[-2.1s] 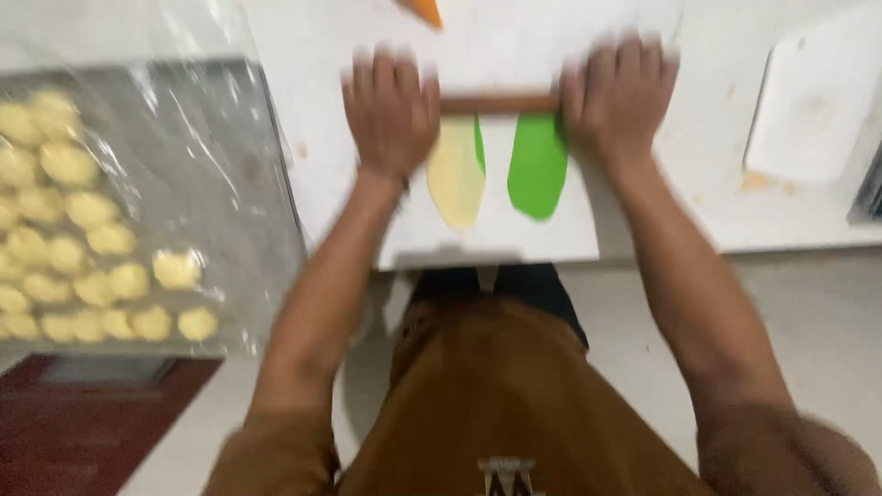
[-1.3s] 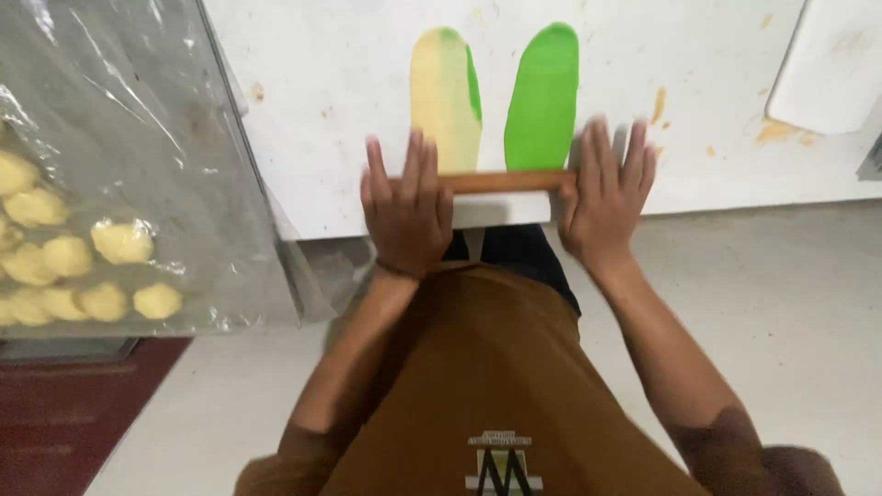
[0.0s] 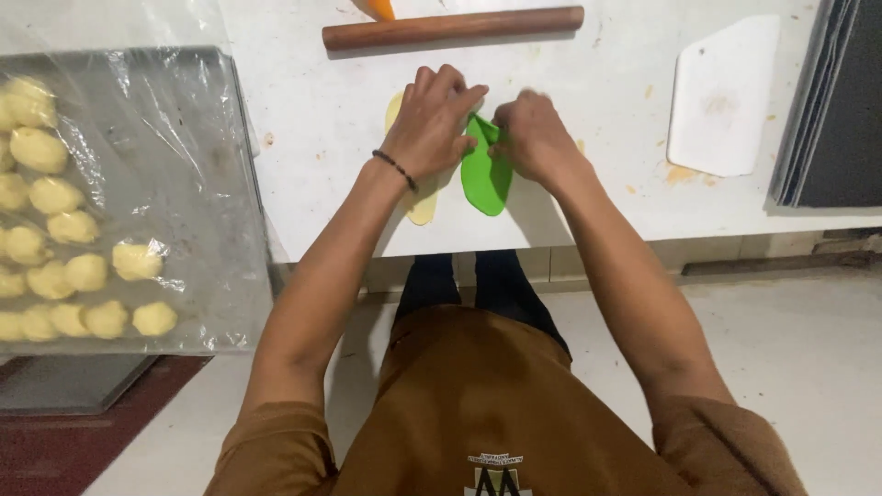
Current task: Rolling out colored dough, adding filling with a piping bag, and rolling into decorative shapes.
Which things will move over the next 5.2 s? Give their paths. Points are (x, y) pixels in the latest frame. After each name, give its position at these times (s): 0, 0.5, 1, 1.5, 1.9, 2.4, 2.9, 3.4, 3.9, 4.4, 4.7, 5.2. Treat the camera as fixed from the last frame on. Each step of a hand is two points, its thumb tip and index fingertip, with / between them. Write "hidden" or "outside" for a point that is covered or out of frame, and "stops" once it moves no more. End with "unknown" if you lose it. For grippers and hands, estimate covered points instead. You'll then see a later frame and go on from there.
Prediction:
yellow and green dough piece: (413, 172) (413, 172) (413, 172) (413, 172) (413, 172) (413, 172) (410, 174) (405, 196) (424, 155) (428, 158) (429, 161) (430, 173)
green dough piece: (484, 165) (509, 196) (510, 147) (512, 153) (512, 153) (506, 163) stops
left hand: (471, 142)/(476, 106) (491, 191)/(498, 182) (495, 190)/(498, 189) (487, 221)/(496, 209) (511, 235)/(524, 207) (417, 189)/(415, 170) (405, 130)/(409, 108) (400, 184)/(409, 168) (415, 198)/(416, 197) (414, 222)/(418, 211) (428, 244)/(428, 222) (419, 264)/(427, 238)
right hand: (496, 149)/(501, 138) (532, 193)/(524, 167) (534, 188)/(524, 184) (536, 228)/(525, 210) (507, 246)/(506, 216) (476, 204)/(479, 186) (418, 134)/(421, 121) (434, 188)/(428, 177) (442, 192)/(439, 197) (451, 228)/(444, 211) (424, 249)/(433, 222) (438, 282)/(427, 251)

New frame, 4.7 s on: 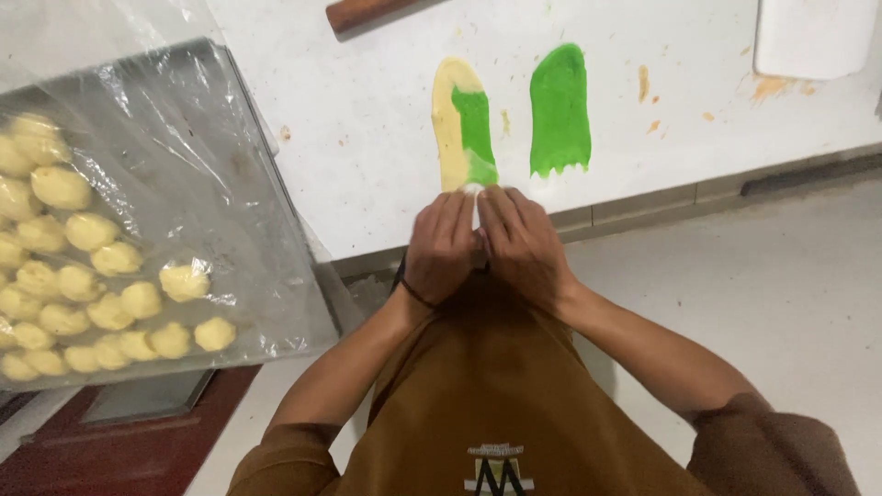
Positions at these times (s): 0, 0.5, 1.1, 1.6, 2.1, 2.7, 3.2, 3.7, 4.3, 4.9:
yellow and green dough piece: (464, 127) (465, 139) (465, 147) (465, 134) stops
piping bag of orange filling: outside outside outside outside outside (665, 159) (706, 201) (664, 115) (660, 107) (478, 119)
left hand: (478, 220)/(474, 196) (470, 242)/(474, 213) (436, 75)/(430, 90) (353, 51)/(324, 18) outside outside outside (866, 221)/(785, 229) (867, 223)/(790, 224) (684, 220)/(643, 223)
right hand: (475, 227)/(480, 196) (492, 257)/(476, 227) (469, 77)/(468, 68) (484, 104)/(486, 44) (395, 11)/outside (567, 95)/(607, 90) (648, 120)/(629, 123) (665, 64)/(607, 103) (676, 48)/(627, 93) (525, 56)/(501, 107)

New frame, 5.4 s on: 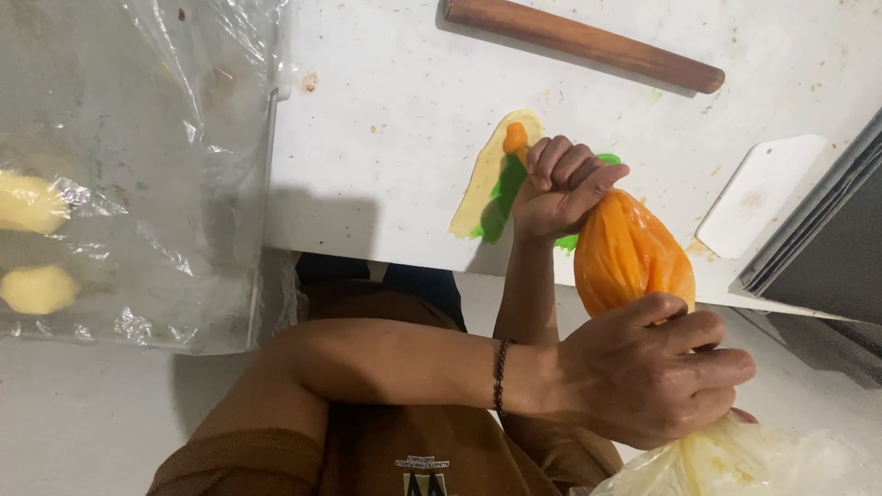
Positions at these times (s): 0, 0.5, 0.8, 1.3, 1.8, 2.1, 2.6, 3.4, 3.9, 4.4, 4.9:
yellow and green dough piece: (495, 176) (495, 176) (495, 176) (495, 176) (505, 188) (520, 184) (513, 206) (510, 209) (528, 206) (522, 218) (552, 226)
piping bag of orange filling: (631, 255) (654, 308) (607, 21) (712, 34) stops
left hand: (762, 422)/(694, 380) (725, 433)/(665, 411) unknown
right hand: (615, 171)/(562, 193) (605, 146)/(600, 156) (655, 37)/(668, 40) (556, 144)/(544, 146) (535, 134)/(528, 125) (566, 109)/(557, 98) (529, 197)/(518, 189) (530, 183)/(533, 182) (496, 206)/(505, 191) (511, 160)/(523, 155) (503, 234)/(520, 196)

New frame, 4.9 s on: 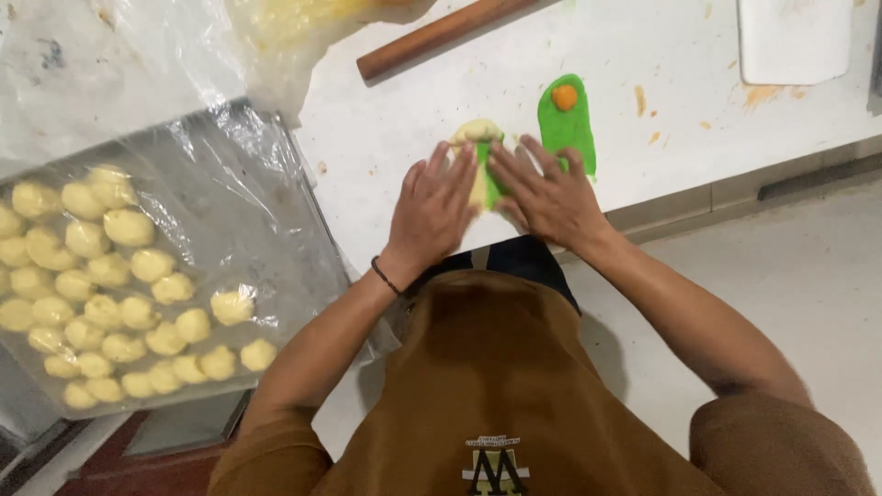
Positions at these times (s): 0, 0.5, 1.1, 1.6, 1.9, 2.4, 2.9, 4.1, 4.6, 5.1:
green dough piece: (566, 124) (566, 124) (573, 137) (575, 133) (573, 143) stops
white plastic dough scraper: (794, 34) (794, 34) (794, 34) (794, 34) (794, 34) (794, 34) (794, 34) (794, 34) (794, 34) (760, 30)
left hand: (478, 198)/(470, 155) (510, 123)/(512, 95) (544, 103)/(548, 99) (545, 89)/(546, 92) (549, 141)/(550, 138) (540, 121)/(543, 115) (559, 139)/(561, 143) (547, 132)/(550, 119) (570, 215)/(551, 166) (666, 147)/(657, 97)
right hand: (495, 190)/(490, 152) (584, 92)/(575, 73) (579, 87)/(566, 89) (578, 87)/(583, 89) (593, 131)/(582, 128) (593, 110)/(587, 109) (580, 145)/(576, 133) (595, 122)/(597, 101) (598, 206)/(588, 161) (701, 113)/(754, 49)

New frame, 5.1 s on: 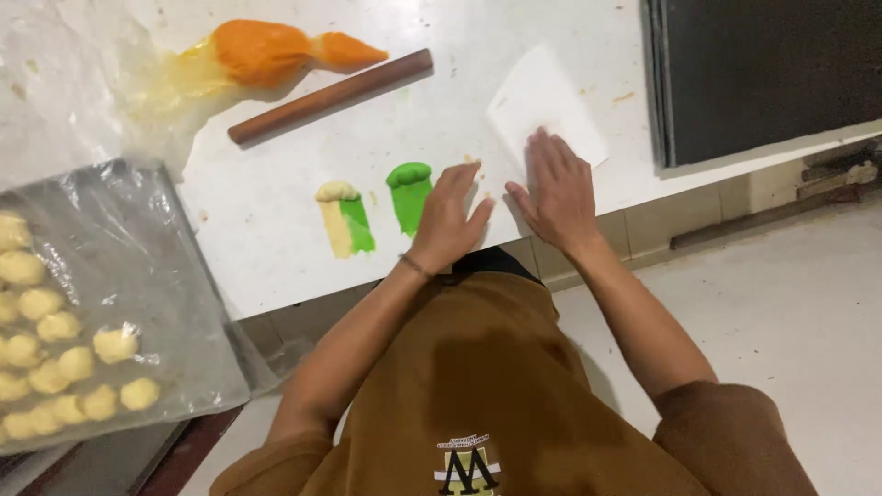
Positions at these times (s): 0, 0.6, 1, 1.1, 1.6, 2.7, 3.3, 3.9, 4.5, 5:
white plastic dough scraper: (546, 116) (521, 141) (535, 151) (538, 152) hidden (345, 264) (357, 286) (366, 255) (378, 246) (403, 292)
left hand: (487, 203)/(475, 163) (505, 173)/(453, 142) (539, 160)/(492, 143) (543, 173)/(500, 145) (344, 291)/(327, 281) (340, 285)/(339, 286) (349, 307)/(348, 306) (349, 273)/(354, 278) (367, 271)/(364, 269) (387, 309)/(392, 311)
right hand: (511, 177)/(543, 129) (528, 186)/(567, 139) (536, 187)/(579, 144) (542, 190)/(574, 156) (416, 280)/(417, 248) (345, 326)/(335, 276) (349, 333)/(334, 302) (367, 302)/(353, 279) (402, 333)/(394, 318) (397, 334)/(391, 309)

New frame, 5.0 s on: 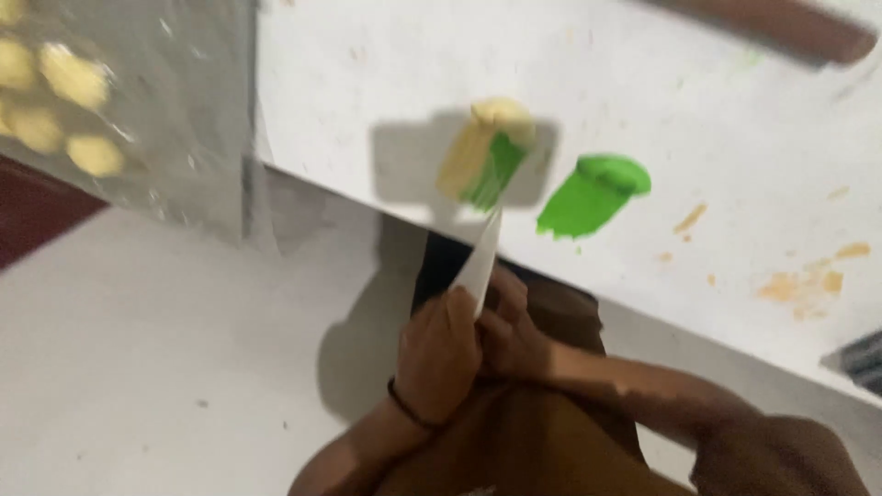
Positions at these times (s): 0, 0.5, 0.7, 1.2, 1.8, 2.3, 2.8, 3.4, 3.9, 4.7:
white plastic dough scraper: (478, 265) (531, 252) (526, 251) (555, 244) (572, 252) (577, 292) (842, 249) stops
left hand: (463, 304)/(468, 314) (526, 289)/(531, 293) (526, 291)/(531, 302) (566, 282)/(559, 306) (580, 304)/(578, 312) (615, 345)/(600, 341) (575, 221)/(586, 204) (510, 242)/(521, 230) (501, 252)/(505, 238) (520, 235)/(527, 222)
right hand: (454, 339)/(468, 309) (496, 306)/(503, 299) (497, 312)/(502, 304) (518, 349)/(520, 343) (559, 329)/(559, 319) (612, 291)/(647, 260) (649, 277)/(676, 261) (586, 233)/(589, 235) (540, 271)/(584, 245) (516, 277)/(564, 252)

